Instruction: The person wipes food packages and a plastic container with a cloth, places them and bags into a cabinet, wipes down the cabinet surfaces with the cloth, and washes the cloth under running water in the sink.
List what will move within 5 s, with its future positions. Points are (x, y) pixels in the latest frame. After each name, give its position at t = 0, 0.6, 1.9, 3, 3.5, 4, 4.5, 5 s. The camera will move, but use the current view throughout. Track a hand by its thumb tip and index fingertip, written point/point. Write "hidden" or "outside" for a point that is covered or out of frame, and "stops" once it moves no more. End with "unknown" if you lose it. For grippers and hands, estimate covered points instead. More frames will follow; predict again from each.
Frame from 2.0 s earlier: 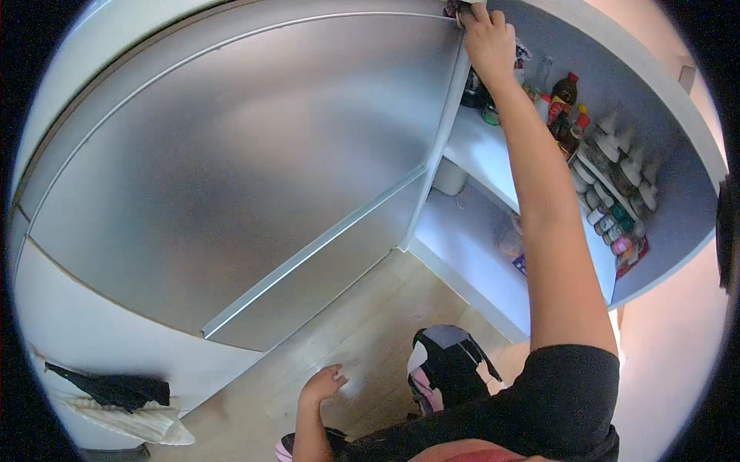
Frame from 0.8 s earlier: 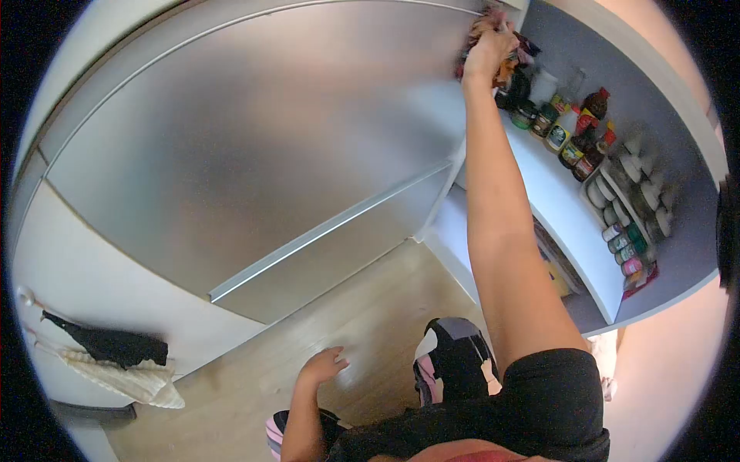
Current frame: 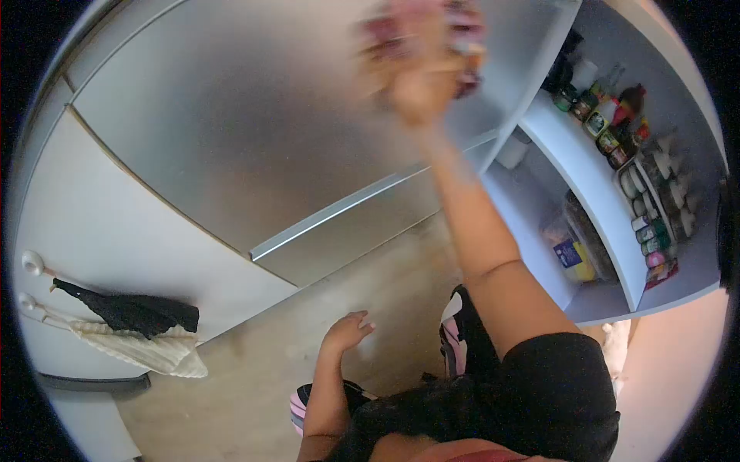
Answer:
multicolored patchwork cloth with a mustard-yellow side: (421, 49) (264, 142) (432, 131) (502, 71) (472, 155) (316, 225) (470, 152) (502, 188)
left hand: (374, 326)/(364, 314) (364, 332)/(354, 316) (374, 333)/(365, 316) (389, 331)/(382, 318) (389, 343)/(381, 326) (379, 336)/(372, 319) (391, 338)/(383, 320) (391, 338)/(381, 320)
right hand: (381, 47)/(393, 9) (221, 172)/(213, 134) (430, 131)/(445, 105) (504, 48)/(520, 35) (472, 152)/(472, 147) (292, 249)/(289, 243) (466, 150)/(467, 139) (498, 165)/(503, 163)

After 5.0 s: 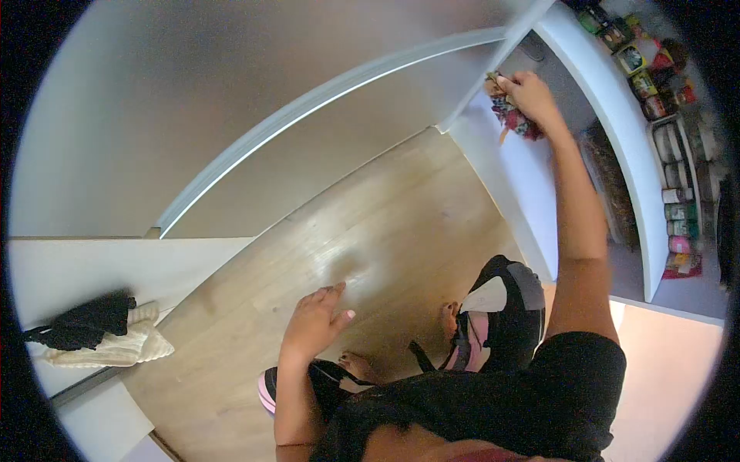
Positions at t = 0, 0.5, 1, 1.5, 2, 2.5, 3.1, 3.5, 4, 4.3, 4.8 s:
multicolored patchwork cloth with a mustard-yellow side: (511, 109) (436, 70) (279, 202) (314, 168) (436, 121) (337, 176) (402, 124) (360, 166) (282, 215) (227, 187) (255, 221)
left hand: (351, 313)/(340, 285) (345, 329)/(332, 299) (339, 327)/(330, 303) (364, 301)/(354, 277) (360, 303)/(349, 279) (345, 313)/(338, 290) (333, 323)/(325, 297) (329, 333)/(321, 305) (323, 330)/(312, 306) (322, 336)/(313, 311) (330, 339)/(324, 313)
right hand: (507, 77)/(514, 75) (422, 69)/(431, 58) (269, 208)/(251, 196) (302, 182)/(292, 160) (446, 117)/(440, 108) (351, 168)/(343, 166) (399, 124)/(415, 118) (365, 161)/(369, 160) (279, 228)/(281, 216) (231, 223)/(221, 218) (269, 237)/(257, 239)

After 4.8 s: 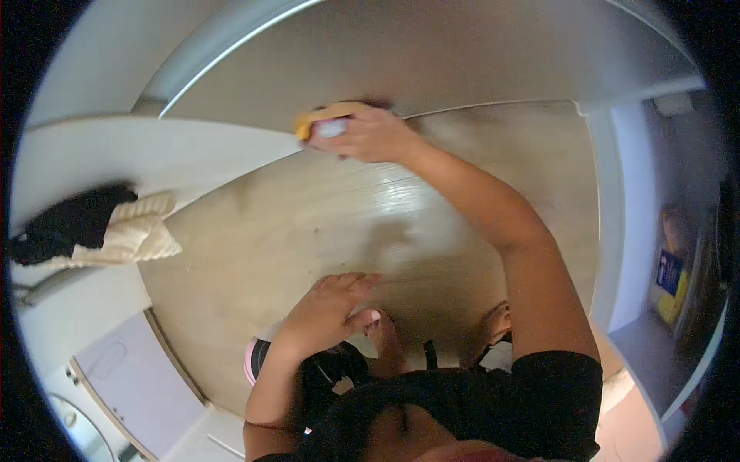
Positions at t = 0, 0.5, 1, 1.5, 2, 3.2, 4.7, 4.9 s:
multicolored patchwork cloth with a mustard-yellow side: (330, 122) (572, 101) (470, 117) (292, 122) (173, 115) (193, 114) (45, 162) (53, 157)
left hand: (377, 318)/(382, 280) (397, 304)/(399, 264) (436, 304)/(438, 259) (386, 310)/(381, 260) (348, 306)/(335, 261) (325, 290)/(323, 267) (262, 389)/(267, 380) (232, 393)/(243, 387)
right hand: (343, 150)/(325, 147) (570, 111)/(564, 102) (475, 113)/(487, 104) (308, 137)/(286, 141) (196, 116)/(171, 130) (204, 121)/(197, 119) (44, 164)/(44, 166) (52, 163)/(56, 161)

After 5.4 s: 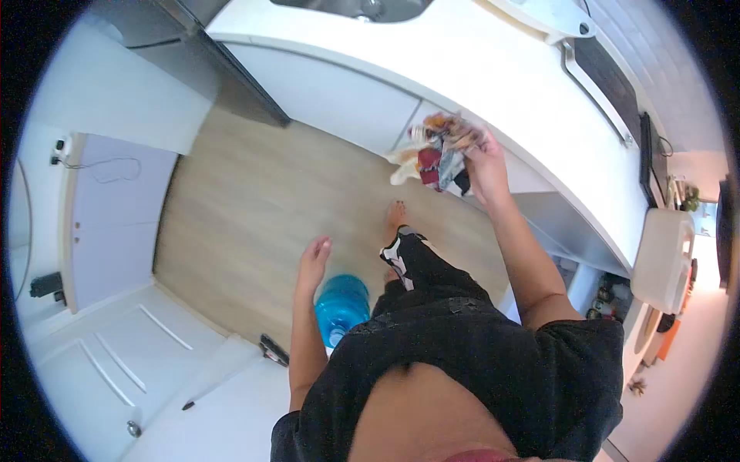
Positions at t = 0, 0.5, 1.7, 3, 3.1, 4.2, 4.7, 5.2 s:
multicolored patchwork cloth with a mustard-yellow side: (443, 148) outside outside outside outside outside outside outside
left hand: (328, 244)/(328, 238) (301, 24)/(307, 22) outside outside outside outside outside outside
right hand: (458, 154)/(456, 130) outside outside outside outside outside outside outside

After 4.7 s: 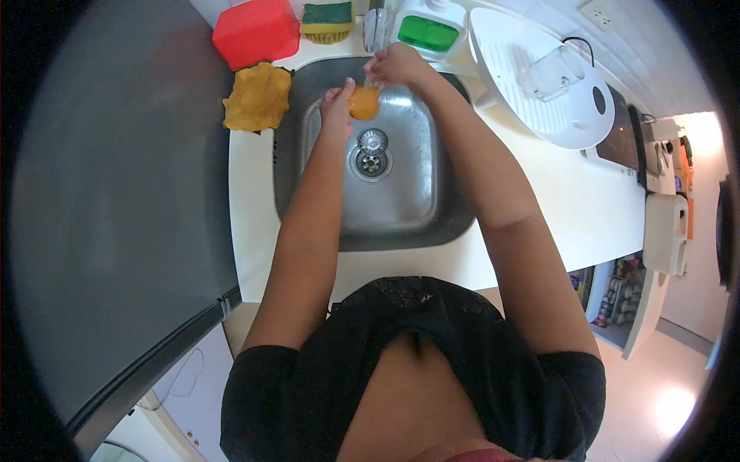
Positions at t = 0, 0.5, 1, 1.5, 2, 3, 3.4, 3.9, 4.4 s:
multicolored patchwork cloth with a mustard-yellow side: (364, 102) (374, 91) (373, 111) (403, 116) (392, 122) (392, 89) (395, 101) (412, 84) (410, 87)
left hand: (350, 79)/(347, 84) (386, 85)/(377, 72) (380, 89)/(375, 80) (430, 117)/(434, 103) (414, 87)/(408, 107) (392, 100)/(401, 91) (380, 80)/(405, 82) (377, 56)/(418, 58) (387, 63)/(413, 61)
right hand: (362, 64)/(369, 73) (364, 49)/(371, 62) (382, 86)/(381, 84) (369, 133)/(370, 133) (367, 133)/(364, 130) (397, 73)/(381, 62) outside outside outside

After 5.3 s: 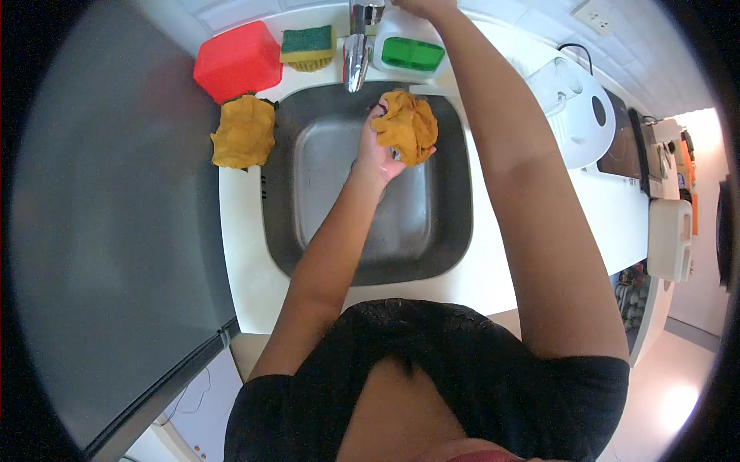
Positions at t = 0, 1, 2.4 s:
multicolored patchwork cloth with a mustard-yellow side: (406, 126) (358, 140) (358, 127)
left hand: (382, 99)/(411, 98) (348, 116)/(359, 119) (337, 109)/(354, 101)
right hand: outside (390, 49)/(392, 55) (357, 104)/(359, 99)

